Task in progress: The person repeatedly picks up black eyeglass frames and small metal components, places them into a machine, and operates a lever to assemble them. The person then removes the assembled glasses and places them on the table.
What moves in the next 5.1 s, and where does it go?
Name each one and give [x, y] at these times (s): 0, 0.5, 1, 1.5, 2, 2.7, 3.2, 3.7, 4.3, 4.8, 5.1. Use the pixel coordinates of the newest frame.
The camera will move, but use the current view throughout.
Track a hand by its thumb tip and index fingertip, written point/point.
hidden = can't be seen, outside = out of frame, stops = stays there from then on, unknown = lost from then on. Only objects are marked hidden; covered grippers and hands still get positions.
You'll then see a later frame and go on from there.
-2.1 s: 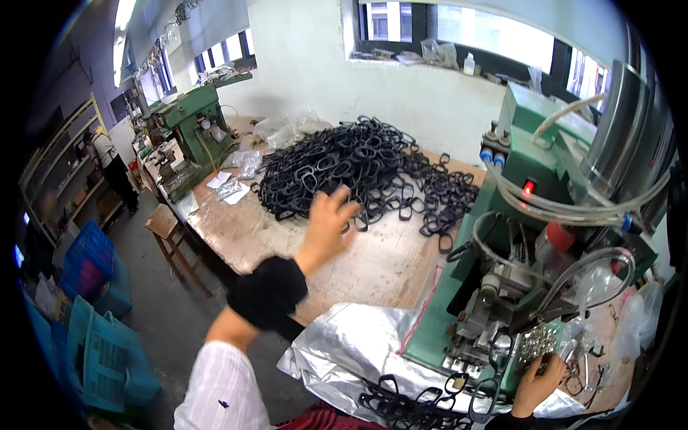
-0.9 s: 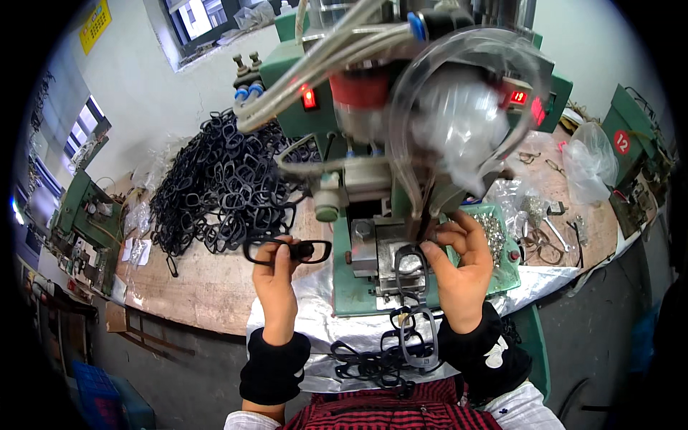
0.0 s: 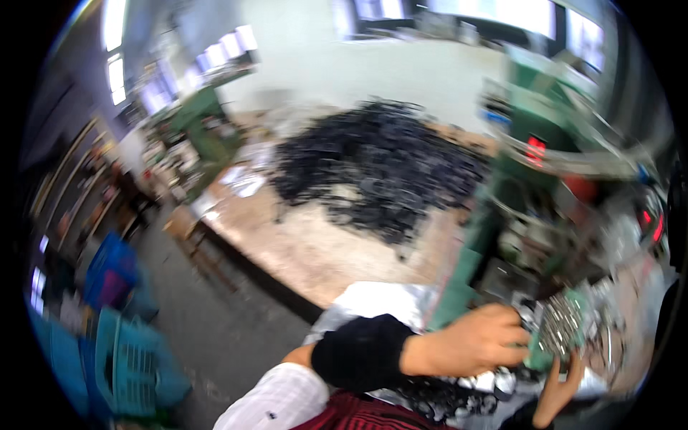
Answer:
black eyeglass frame: [505, 349] [474, 356] [474, 356] [474, 356] [474, 356] hidden hidden hidden hidden hidden hidden
black eyeglass frame: hidden hidden hidden [414, 252] [516, 282] [519, 349] [519, 349] [519, 349] [519, 349] hidden hidden
black eyeglass frame: hidden hidden hidden hidden hidden hidden hidden [390, 227] [440, 238] [494, 354] [493, 353]
left hand: [503, 362]/[525, 353] [434, 233]/[431, 206] [418, 237]/[418, 226] [418, 240]/[420, 235] [500, 294]/[512, 284] [487, 372]/[512, 361] [388, 249]/[395, 239] [407, 223]/[406, 235] [487, 255]/[489, 248] [504, 358]/[520, 354] [495, 365]/[514, 355]

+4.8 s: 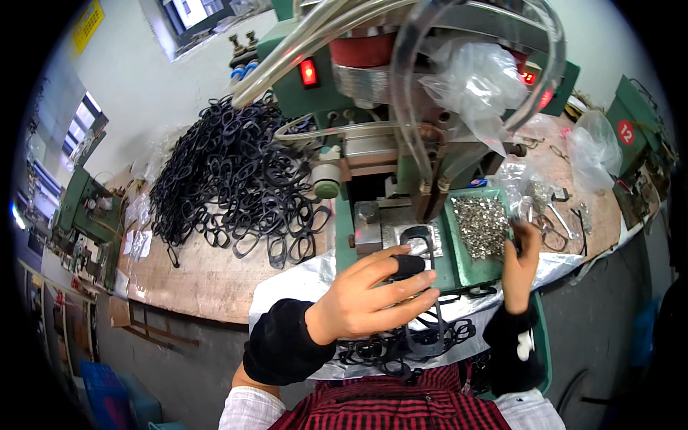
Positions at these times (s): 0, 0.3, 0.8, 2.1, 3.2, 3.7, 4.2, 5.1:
black eyeglass frame: hidden hidden hidden [367, 238] [422, 287] [422, 287] [422, 287] hidden
black eyeglass frame: hidden hidden hidden hidden hidden [258, 236] [287, 243] [420, 289]
left hand: [418, 298]/[432, 289] [417, 307]/[428, 292] [238, 256]/[236, 238] [396, 327]/[348, 285] [237, 249]/[233, 243] [258, 225]/[255, 229] [275, 242]/[275, 233] [411, 302]/[429, 292]
right hand: [507, 245]/[516, 225] [488, 247]/[497, 238] [488, 233]/[488, 226] [426, 250]/[450, 196] [513, 229]/[515, 221] [517, 268]/[520, 262] [429, 230]/[448, 197] [524, 235]/[529, 225]

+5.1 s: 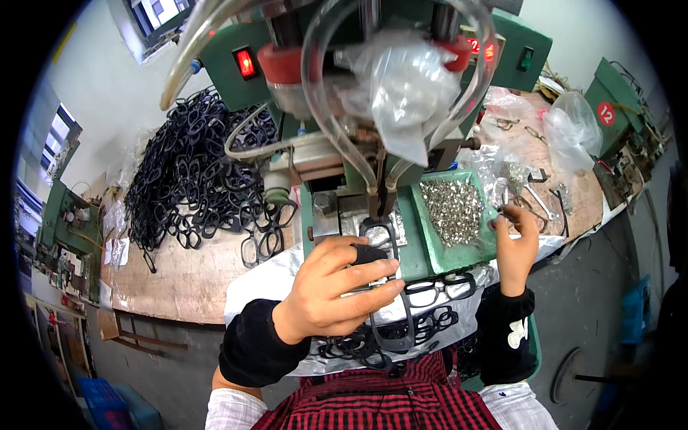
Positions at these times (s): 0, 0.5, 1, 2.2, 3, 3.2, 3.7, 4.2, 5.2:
black eyeglass frame: hidden hidden [247, 182] [305, 245] [387, 280] [387, 280] [387, 280] [387, 280] hidden
black eyeglass frame: hidden hidden hidden hidden hidden hidden hidden [259, 225] [381, 284]
left hand: [381, 295]/[398, 285] [216, 247]/[206, 232] [247, 183]/[244, 177] [314, 256]/[323, 244] [349, 314]/[345, 299] [202, 252]/[185, 238] [235, 200]/[236, 192] [257, 226]/[261, 217] [374, 297]/[394, 286]
right hand: [503, 220]/[509, 209] [499, 212]/[502, 204] [513, 247]/[514, 240] [403, 261]/[414, 182] [463, 204]/[468, 204] [464, 201]/[468, 200] [497, 250]/[500, 242] [399, 216]/[424, 178] [424, 223]/[420, 185]

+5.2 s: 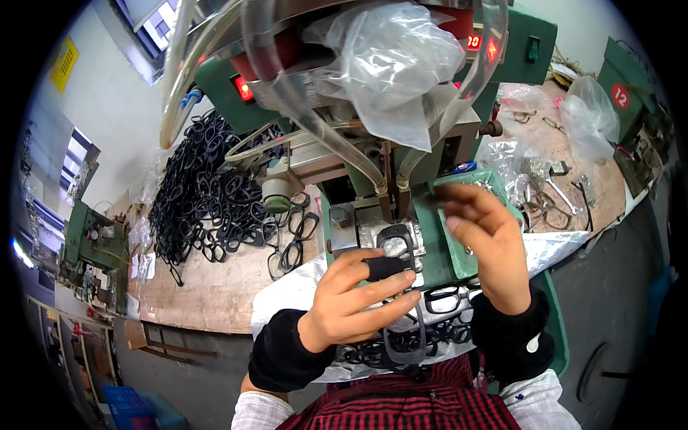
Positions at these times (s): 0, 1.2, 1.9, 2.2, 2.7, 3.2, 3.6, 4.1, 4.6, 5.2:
black eyeglass frame: hidden hidden [292, 219] [273, 207] [270, 236] [404, 292] [406, 287] stops
black eyeglass frame: hidden hidden hidden hidden hidden hidden hidden hidden [262, 225] [256, 256]
left hand: [395, 304]/[413, 294] [406, 307]/[418, 292] [290, 246]/[300, 238] [269, 222]/[267, 216] [265, 244]/[269, 235] [393, 304]/[413, 293] [403, 301]/[418, 292] [230, 238]/[220, 235] [269, 228]/[266, 229] [268, 248]/[271, 242]
right hand: [441, 229]/[436, 191] [471, 216]/[475, 205] [486, 215]/[487, 207] [506, 247]/[506, 239] [411, 224]/[430, 185] [471, 221]/[473, 205] [455, 202]/[458, 193] [480, 217]/[479, 209] [496, 250]/[496, 239] [409, 224]/[426, 183]

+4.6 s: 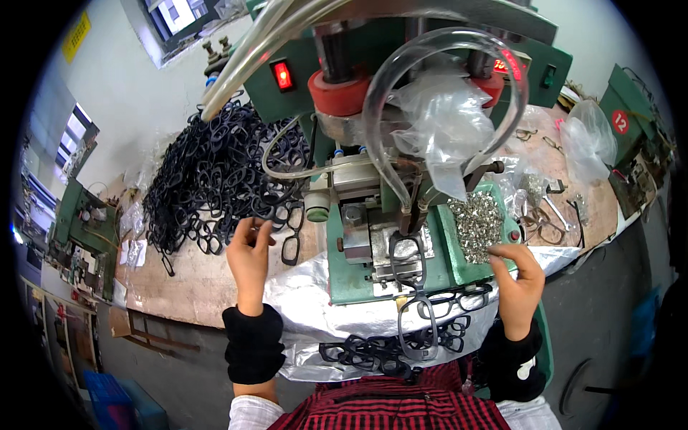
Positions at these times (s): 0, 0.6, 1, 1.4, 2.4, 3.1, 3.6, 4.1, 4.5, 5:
black eyeglass frame: [263, 220] [271, 249] [414, 292] [414, 290] [418, 295] [418, 295] hidden hidden hidden hidden
black eyeglass frame: hidden hidden hidden hidden [290, 209] [211, 330] [419, 285] [412, 292] stops
black eyeglass frame: hidden hidden hidden hidden hidden hidden hidden hidden [286, 191] [273, 221]
left hand: [270, 224]/[266, 225] [279, 243]/[283, 237] [423, 278]/[432, 293] [418, 272]/[431, 286] [290, 223]/[288, 217] [179, 322]/[210, 326] [422, 273]/[429, 289] [330, 289]/[326, 285] [294, 212]/[295, 198] [270, 213]/[269, 220]
right hand: [495, 259]/[496, 248] [418, 228]/[436, 190] [464, 229]/[467, 212] [464, 227]/[465, 220] [495, 263]/[494, 253] [414, 233]/[435, 190] [479, 232]/[482, 224] [477, 232]/[483, 224] [479, 220]/[480, 214] [460, 240]/[459, 229]

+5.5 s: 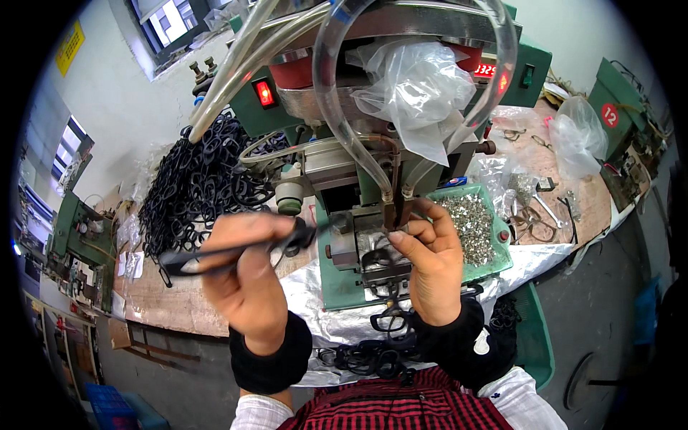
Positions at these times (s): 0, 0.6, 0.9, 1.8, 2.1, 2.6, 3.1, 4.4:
black eyeglass frame: [245, 249] [398, 293] [397, 294] [399, 295] [399, 295] hidden hidden hidden
black eyeglass frame: hidden [281, 252] [281, 252] [266, 250] [289, 255] [373, 280] [393, 288] [397, 293]
black eyeglass frame: hidden hidden hidden [288, 231] [288, 231] [288, 231] [288, 231] [268, 251]
left hand: [251, 253]/[250, 224] [401, 304]/[411, 295] [386, 317]/[396, 302] [263, 245]/[258, 254] [268, 240]/[271, 249] [393, 329]/[359, 330] [425, 330]/[412, 320] [256, 245]/[259, 237]
right hand: [397, 236]/[413, 201] [463, 232]/[467, 224] [444, 217]/[451, 213] [484, 254]/[485, 246] [408, 234]/[419, 207] [403, 253]/[415, 208] [455, 237]/[457, 231] [417, 232]/[431, 200]

